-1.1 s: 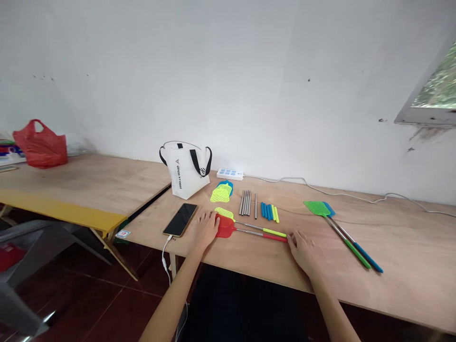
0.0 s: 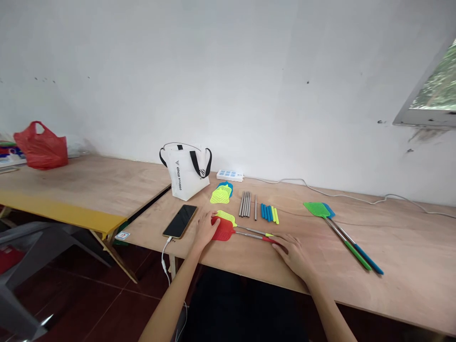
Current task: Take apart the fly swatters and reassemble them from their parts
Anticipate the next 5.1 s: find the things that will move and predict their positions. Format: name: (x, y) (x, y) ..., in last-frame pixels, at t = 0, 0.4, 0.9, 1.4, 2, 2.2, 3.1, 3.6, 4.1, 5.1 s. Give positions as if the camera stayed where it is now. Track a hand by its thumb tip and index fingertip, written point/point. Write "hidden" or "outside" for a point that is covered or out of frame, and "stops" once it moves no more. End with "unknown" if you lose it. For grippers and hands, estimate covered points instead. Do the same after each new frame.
red fly swatter: (247, 235) (245, 237) (254, 227) (322, 224) (319, 224) (318, 224) (329, 227) stops
yellow fly swatter: (249, 230) (252, 231) (259, 224) (328, 224) (327, 224) (325, 224) (333, 226) (334, 226) (332, 226) (335, 228)
right hand: (275, 244)/(268, 238) (272, 244)/(265, 242) (279, 240)/(272, 237) (337, 243)/(335, 239) (341, 246)/(343, 242) (339, 245)/(342, 241) (345, 246)/(344, 242) (345, 246)/(344, 242) (343, 244)/(345, 240) (275, 238)/(273, 227)

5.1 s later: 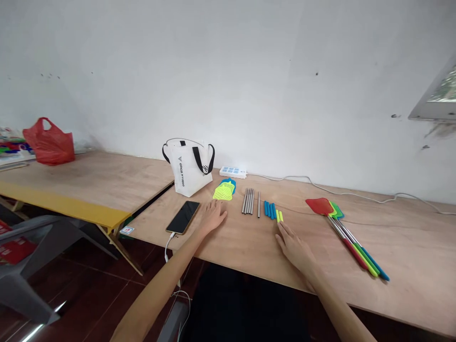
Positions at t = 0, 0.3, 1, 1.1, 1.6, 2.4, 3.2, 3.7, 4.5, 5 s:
yellow swatter heads: (224, 192) (226, 190) (226, 188) (226, 192) (217, 216) (222, 221) (218, 217) (211, 218) stops
yellow handle grip: (278, 217) (279, 229) (279, 230) (278, 230) (278, 231) (278, 231) (278, 231) (291, 229) stops
yellow handle grip: (281, 218) (283, 230) (283, 231) (282, 230) (282, 231) (282, 231) (282, 230) (295, 228) stops
metal telescopic rod: hidden hidden hidden hidden hidden hidden hidden hidden (260, 217) (262, 230)
metal telescopic rod: hidden hidden hidden hidden hidden hidden hidden hidden (258, 216) (266, 229)
left hand: (225, 212)/(222, 204) (234, 199)/(217, 189) (233, 196)/(219, 186) (232, 200)/(219, 189) (217, 224)/(211, 207) (221, 231)/(225, 215) (219, 225)/(224, 213) (239, 221)/(241, 211) (274, 255)/(268, 234) (272, 255)/(275, 245)
right hand: (279, 236)/(276, 225) (280, 256)/(276, 240) (280, 255)/(277, 241) (280, 256)/(277, 242) (281, 255)/(276, 241) (281, 255)/(276, 241) (285, 242)/(280, 239) (300, 240)/(296, 236) stops

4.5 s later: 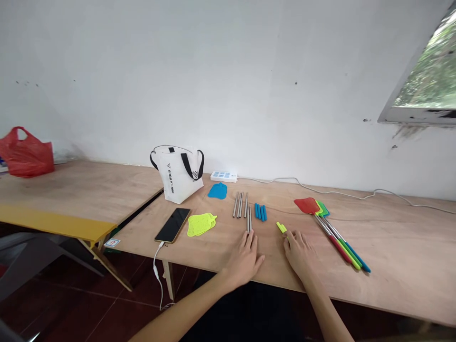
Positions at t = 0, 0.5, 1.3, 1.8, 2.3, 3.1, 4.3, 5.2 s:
yellow handle grip: (280, 228) (280, 228) (280, 231) (279, 231) (278, 232) (258, 243) (264, 237) (264, 237)
metal telescopic rod: (250, 219) (253, 233) (242, 249) (233, 237) (238, 235) (237, 236) (240, 237) (241, 239)
metal telescopic rod: (248, 219) (255, 231) (247, 245) (234, 234) (237, 229) stops
left hand: (265, 257)/(259, 236) (262, 257)/(265, 247) (256, 251)/(250, 247) (236, 239)/(237, 235) (239, 236)/(238, 236) (238, 235)/(237, 236) (240, 237)/(240, 239) (240, 238)/(241, 240)
right hand: (288, 240)/(285, 238) (287, 238)/(285, 238) (290, 241)/(284, 234) (288, 241)/(283, 235) (283, 238)/(285, 237) (264, 245)/(262, 246) (269, 239)/(268, 242) (272, 237)/(269, 239)

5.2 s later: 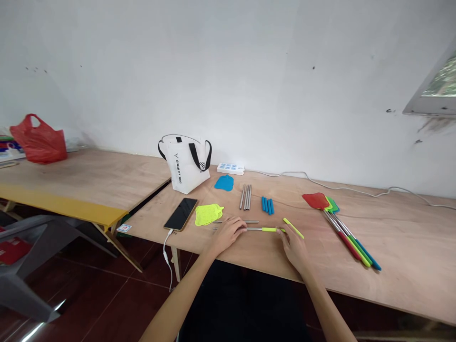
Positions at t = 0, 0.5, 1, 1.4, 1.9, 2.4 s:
yellow handle grip: (272, 230) (262, 236) (260, 231) stops
yellow handle grip: (294, 228) (294, 228) (294, 228) (289, 225) (272, 229) (266, 231)
metal telescopic rod: (247, 230) (241, 232) (239, 230) (238, 230) hidden hidden
right hand: (280, 230)/(275, 231) (267, 237)/(263, 238) (272, 237)/(262, 230) (284, 231)/(282, 222) (282, 235)/(271, 228) (278, 237)/(264, 230)

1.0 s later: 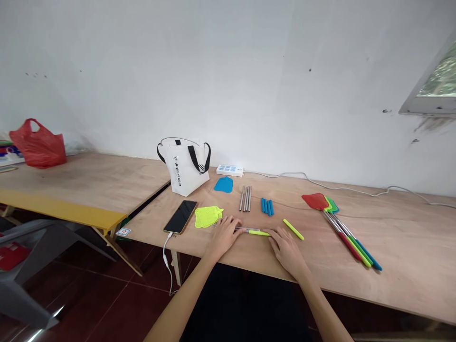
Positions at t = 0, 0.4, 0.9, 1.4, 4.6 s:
yellow handle grip: (294, 229) (289, 226) (271, 230) (266, 232) (257, 227)
metal telescopic rod: (242, 228) (245, 228) (244, 226) (247, 230) (229, 228)
right hand: (271, 238)/(261, 231) (283, 232)/(281, 223) (282, 236)/(271, 229) (278, 238)/(264, 232) (269, 286)/(264, 284)

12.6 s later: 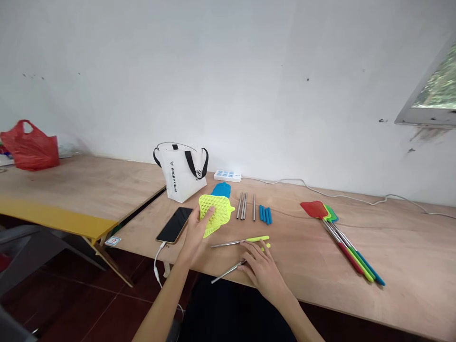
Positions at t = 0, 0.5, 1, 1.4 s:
yellow swatter heads: (215, 212) (223, 216) stops
yellow handle grip: (266, 247) (281, 263) (297, 280) (315, 279)
yellow handle grip: (258, 238) (258, 238) (258, 238) (269, 242)
metal telescopic rod: (228, 272) (259, 231) (251, 248) (268, 239)
metal telescopic rod: (229, 243) (229, 243) (229, 243) (250, 236)
right hand: (241, 265)/(241, 264) (269, 245)/(259, 230) (253, 254)/(249, 248) (273, 244)/(270, 244)

